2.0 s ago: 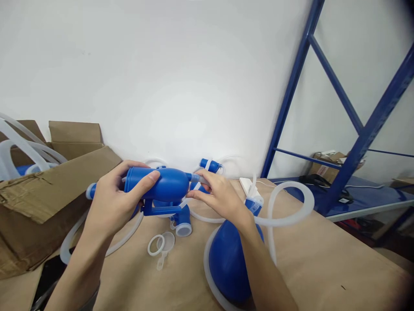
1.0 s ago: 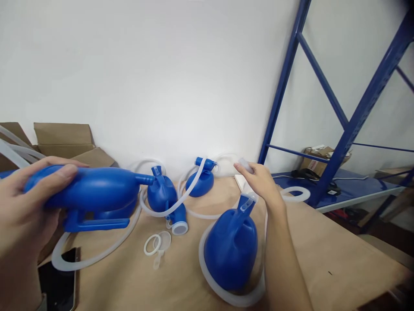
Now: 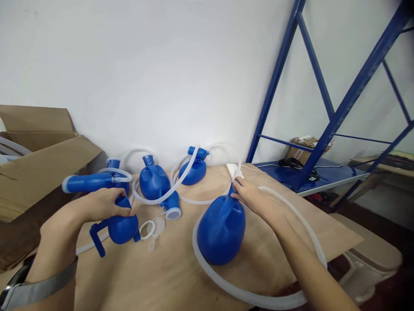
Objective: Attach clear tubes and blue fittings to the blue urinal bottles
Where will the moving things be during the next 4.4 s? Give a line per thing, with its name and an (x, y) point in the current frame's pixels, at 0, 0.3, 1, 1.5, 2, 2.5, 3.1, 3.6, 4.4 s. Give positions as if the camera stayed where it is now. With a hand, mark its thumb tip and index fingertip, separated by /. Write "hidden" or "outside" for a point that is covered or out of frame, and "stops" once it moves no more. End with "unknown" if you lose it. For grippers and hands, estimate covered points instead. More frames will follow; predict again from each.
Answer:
large blue urinal bottle: (221, 229) (221, 229) (221, 229) (219, 256) (208, 250) (212, 253) (223, 227) stops
long clear tube with cap: (310, 289) (340, 284) (200, 299) (192, 301) (182, 300) (221, 304) stops
white plastic ring: hidden hidden hidden (208, 188) (208, 188) (208, 188) (196, 203) (198, 205) (192, 207)
left hand: (133, 203)/(126, 202) (138, 203)/(132, 202) (201, 213)/(195, 193) (219, 251)/(232, 248) (225, 229)/(217, 222) unknown
right hand: (232, 193)/(233, 193) (232, 192)/(234, 194) (228, 182)/(227, 190) (235, 170)/(233, 181) (244, 193)/(241, 193) (212, 222)/(205, 200) (227, 211)/(212, 201) (208, 208)/(214, 205) (207, 209)/(214, 205)

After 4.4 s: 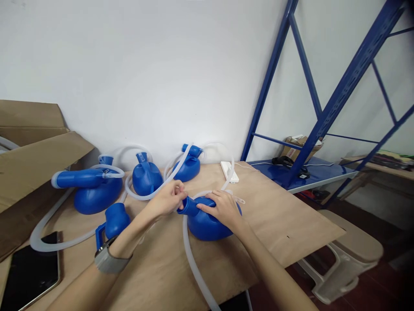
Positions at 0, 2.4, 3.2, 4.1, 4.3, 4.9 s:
small blue urinal receiver with handle: (116, 221) (116, 221) (116, 221) (116, 221) (122, 234) (128, 236)
large blue urinal bottle: (212, 219) (218, 212) stops
long clear tube with cap: (206, 291) (272, 251) (294, 245) (310, 281) stops
white plastic ring: (141, 223) (141, 223) (142, 221) (114, 201) (119, 208) (106, 216)
white plastic ring: (179, 200) (152, 237) (152, 237) hidden hidden hidden
left hand: (191, 192)/(182, 191) (166, 223)/(168, 214) (137, 228)/(145, 222) (121, 202)/(119, 208) (128, 206)/(124, 214) (104, 214)/(119, 202)
right hand: (198, 204)/(205, 200) (271, 185)/(280, 187) (303, 200)/(290, 196) (127, 272)/(127, 240) (109, 269)/(125, 216) (127, 256)/(134, 215)

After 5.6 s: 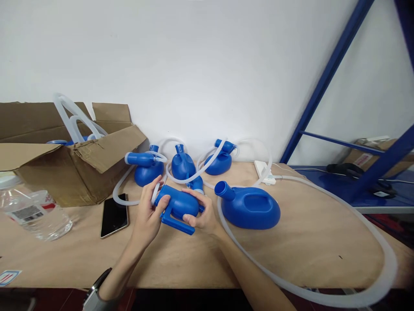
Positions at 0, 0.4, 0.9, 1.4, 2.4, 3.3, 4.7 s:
small blue urinal receiver with handle: (179, 206) (181, 210) (185, 207) (185, 206) (190, 206) (199, 206) hidden
white plastic ring: (156, 194) (158, 200) (158, 199) (161, 198) (161, 199) (180, 204) hidden
left hand: (166, 193)/(161, 176) (173, 192)/(173, 183) (174, 191)/(171, 185) (176, 191)/(171, 182) (175, 190)/(171, 187) (192, 205)/(190, 178) (194, 215)/(198, 199)
right hand: (181, 217)/(180, 190) (186, 214)/(176, 195) (192, 205)/(178, 199) (191, 202)/(179, 199) (193, 202)/(179, 199) (205, 185)/(188, 192) unknown

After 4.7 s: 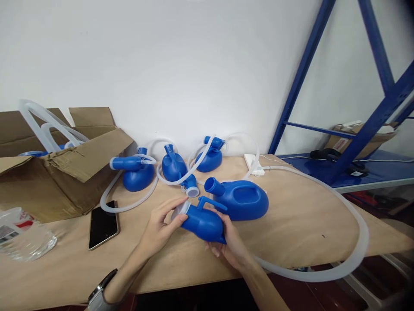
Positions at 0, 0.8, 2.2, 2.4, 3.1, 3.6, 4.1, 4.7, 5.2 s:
small blue urinal receiver with handle: hidden (198, 241) (182, 194) (174, 195) (177, 197) (179, 196) (178, 199) (179, 200) (179, 202)
clear lid with strap: (180, 211) (172, 243) (166, 198) (169, 198) (170, 195) (172, 194) (170, 196) stops
left hand: (183, 214)/(185, 198) (179, 213)/(188, 221) (169, 180)/(172, 185) (167, 182)/(169, 187) (171, 197)/(175, 197) (173, 199)/(177, 202) (173, 199)/(173, 200) (176, 202)/(180, 195) (176, 200)/(180, 196)

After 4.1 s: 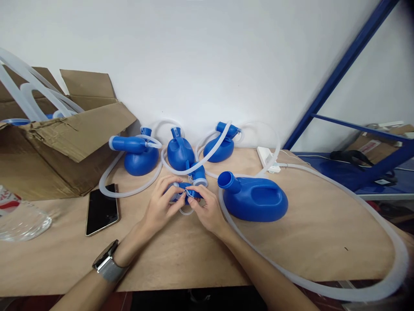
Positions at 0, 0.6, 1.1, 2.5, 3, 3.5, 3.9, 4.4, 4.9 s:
small blue urinal receiver with handle: (186, 192) (188, 193) (189, 195) hidden (173, 188) (178, 192) stops
clear lid with strap: (179, 189) (180, 190) (179, 191) hidden (156, 183) (162, 192) stops
white plastic ring: (186, 208) (186, 208) (186, 208) (185, 207) (196, 193) (208, 197) (232, 216) (229, 179) (228, 179)
left hand: (182, 193)/(183, 194) (185, 195)/(190, 189) (186, 195)/(191, 190) unknown
right hand: (190, 196)/(184, 191) (193, 196)/(186, 191) (194, 197)/(186, 193) (179, 216)/(181, 186) (191, 197)/(193, 182) (207, 200)/(201, 185) (229, 216)/(225, 182) (253, 193)/(255, 176) (252, 195)/(255, 178)

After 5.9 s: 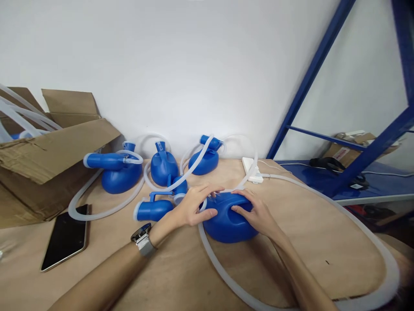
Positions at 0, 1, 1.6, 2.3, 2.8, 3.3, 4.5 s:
small blue urinal receiver with handle: (155, 210) (157, 211) (158, 217) (158, 215) (155, 215) (154, 214) (157, 223)
long clear tube with cap: (385, 292) (385, 292) outside outside outside outside (235, 265)
white plastic ring: (204, 205) (196, 195) (196, 195) (196, 195) (196, 195) (196, 195) hidden
left hand: (218, 212)/(226, 190) (163, 217)/(160, 199) (163, 225)/(162, 203) (164, 222)/(161, 202) (160, 215)/(156, 194) (159, 210)/(146, 183) (205, 198)/(214, 180)

